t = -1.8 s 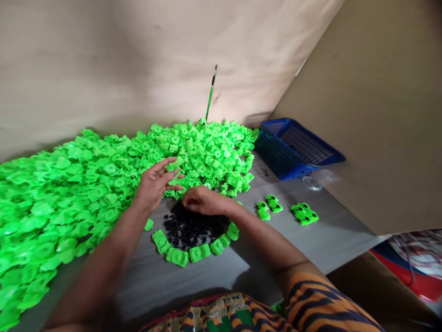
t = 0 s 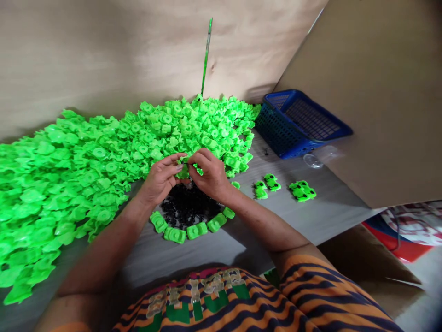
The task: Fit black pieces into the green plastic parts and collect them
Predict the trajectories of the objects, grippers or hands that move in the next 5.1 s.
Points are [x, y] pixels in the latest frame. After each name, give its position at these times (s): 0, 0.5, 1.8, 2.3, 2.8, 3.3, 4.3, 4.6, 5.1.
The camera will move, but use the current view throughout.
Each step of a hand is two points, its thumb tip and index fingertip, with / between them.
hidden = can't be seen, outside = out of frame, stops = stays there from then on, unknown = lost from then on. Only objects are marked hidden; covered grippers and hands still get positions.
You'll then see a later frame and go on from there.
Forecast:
green plastic toy car body: [184, 167] [181, 164] [178, 166] [164, 159] [167, 154] [178, 159] stops
left hand: [185, 164]/[186, 156] [183, 158]/[182, 154] [180, 156]/[180, 155] [166, 153]/[166, 145] [168, 150]/[166, 145] [177, 158]/[174, 146] [186, 166]/[179, 147] [185, 163]/[179, 145] [184, 163]/[176, 143]
right hand: [190, 163]/[186, 168] [187, 162]/[187, 162] [182, 160]/[184, 163] [178, 180]/[174, 183] [189, 172]/[189, 177] [179, 165]/[189, 169] [188, 162]/[193, 168] [187, 161]/[189, 168] [187, 163]/[188, 168]

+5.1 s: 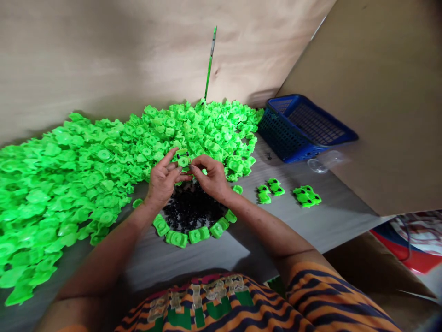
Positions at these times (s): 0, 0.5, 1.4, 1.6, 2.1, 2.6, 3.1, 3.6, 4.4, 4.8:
green plastic toy car body: [184, 160] [184, 164] [267, 161] [295, 173] [290, 178] [288, 178] stops
green plastic toy car body: hidden hidden hidden [181, 174] [184, 169] [183, 171] [170, 155] [175, 162] [181, 162] [182, 164]
left hand: [187, 166]/[179, 146] [186, 167]/[181, 150] [182, 179]/[179, 173] [182, 178]/[179, 170] [187, 174]/[184, 161] [191, 177]/[183, 160] [180, 162]/[171, 146] [188, 166]/[178, 152] [189, 168]/[183, 152] [184, 159]/[183, 154]
right hand: [190, 166]/[191, 171] [189, 167]/[190, 173] [262, 165]/[267, 164] [290, 177]/[290, 173] [292, 181]/[289, 175] [276, 161]/[272, 160] [263, 150]/[260, 149] [185, 158]/[182, 163] [189, 160]/[187, 166] [187, 160]/[186, 167]

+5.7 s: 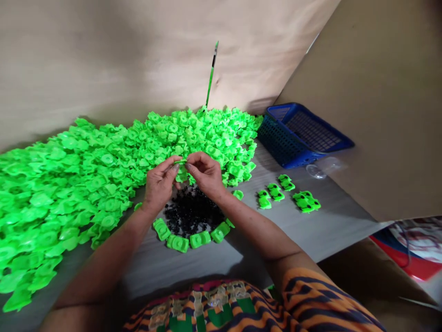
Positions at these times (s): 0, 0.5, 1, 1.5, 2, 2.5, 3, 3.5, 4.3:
green plastic toy car body: [182, 170] [157, 151] [173, 159] [172, 157] [176, 161] stops
left hand: [182, 163]/[183, 159] [160, 151]/[153, 139] [176, 164]/[170, 146] [175, 163]/[169, 145] [178, 166]/[174, 148] [179, 173]/[176, 149] [185, 170]/[177, 149] stops
right hand: [180, 162]/[187, 165] [189, 179]/[186, 182] [189, 185]/[186, 187] [189, 171]/[189, 170] [190, 163]/[182, 164] [183, 167]/[183, 170] [184, 167]/[183, 170] [182, 164]/[188, 165] [179, 163]/[184, 165]

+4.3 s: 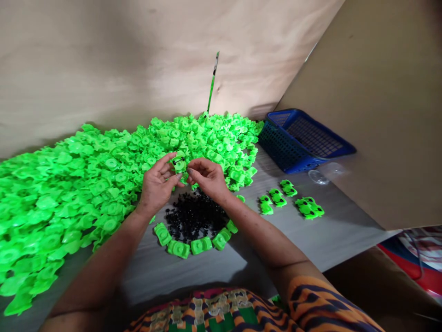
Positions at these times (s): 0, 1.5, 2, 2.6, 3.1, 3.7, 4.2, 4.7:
green plastic toy car body: [180, 165] [180, 168] [172, 169] [170, 177] [170, 190] [163, 184] [169, 184] hidden
green plastic toy car body: hidden hidden [220, 158] [206, 153] [182, 166] [168, 160] [177, 167] [175, 168]
left hand: [185, 174]/[177, 154] [186, 174]/[179, 156] [180, 167]/[172, 158] [181, 173]/[173, 166] [183, 164]/[178, 178] [174, 161]/[166, 169] [182, 167]/[174, 168] [180, 172]/[175, 157]
right hand: [181, 169]/[186, 171] [180, 170]/[186, 175] [218, 161]/[218, 155] [210, 160]/[209, 158] [187, 172]/[185, 176] [188, 184]/[185, 186] [187, 193]/[185, 193] [195, 181]/[191, 179]

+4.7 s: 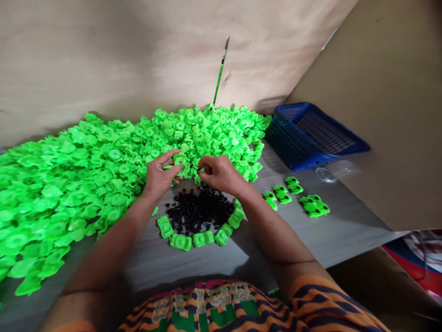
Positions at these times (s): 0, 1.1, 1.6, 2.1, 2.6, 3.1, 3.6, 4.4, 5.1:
green plastic toy car body: [180, 161] [190, 171] [188, 165] [187, 164] [187, 166] [173, 158] [180, 158] [185, 161] [187, 163]
left hand: [185, 165]/[180, 150] [193, 168]/[194, 166] [186, 162]/[189, 156] [186, 163]/[189, 156] [185, 165]/[188, 159] [171, 154]/[173, 145] [176, 160]/[179, 148] [181, 165]/[184, 150] [186, 169]/[187, 152]
right hand: [199, 175]/[195, 173] [198, 171]/[194, 169] [188, 165]/[193, 167] [188, 164]/[194, 165] [187, 166]/[191, 167] [188, 183]/[184, 187] [186, 189]/[182, 191] [194, 169]/[192, 171] [196, 169]/[191, 173]

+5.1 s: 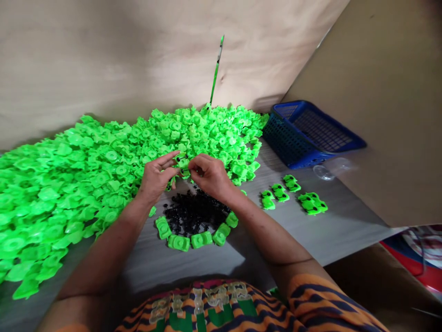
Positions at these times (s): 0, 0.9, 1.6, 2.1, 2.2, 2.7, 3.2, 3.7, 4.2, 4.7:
green plastic toy car body: [183, 163] [180, 158] [179, 156] [177, 156] [177, 155] [177, 157] [180, 159] stops
left hand: [182, 168]/[183, 152] [183, 166]/[177, 147] [182, 166]/[175, 145] [182, 166]/[175, 145] [182, 166]/[175, 145] [181, 166]/[173, 145] [182, 164]/[179, 147] [185, 163]/[177, 148] stops
right hand: [193, 169]/[187, 173] [186, 165]/[188, 166] [182, 164]/[188, 165] [185, 160]/[187, 164] [185, 161]/[187, 164] [182, 162]/[187, 166] [184, 165]/[188, 169] [186, 165]/[190, 171] [186, 166]/[190, 173] [178, 165]/[189, 161]

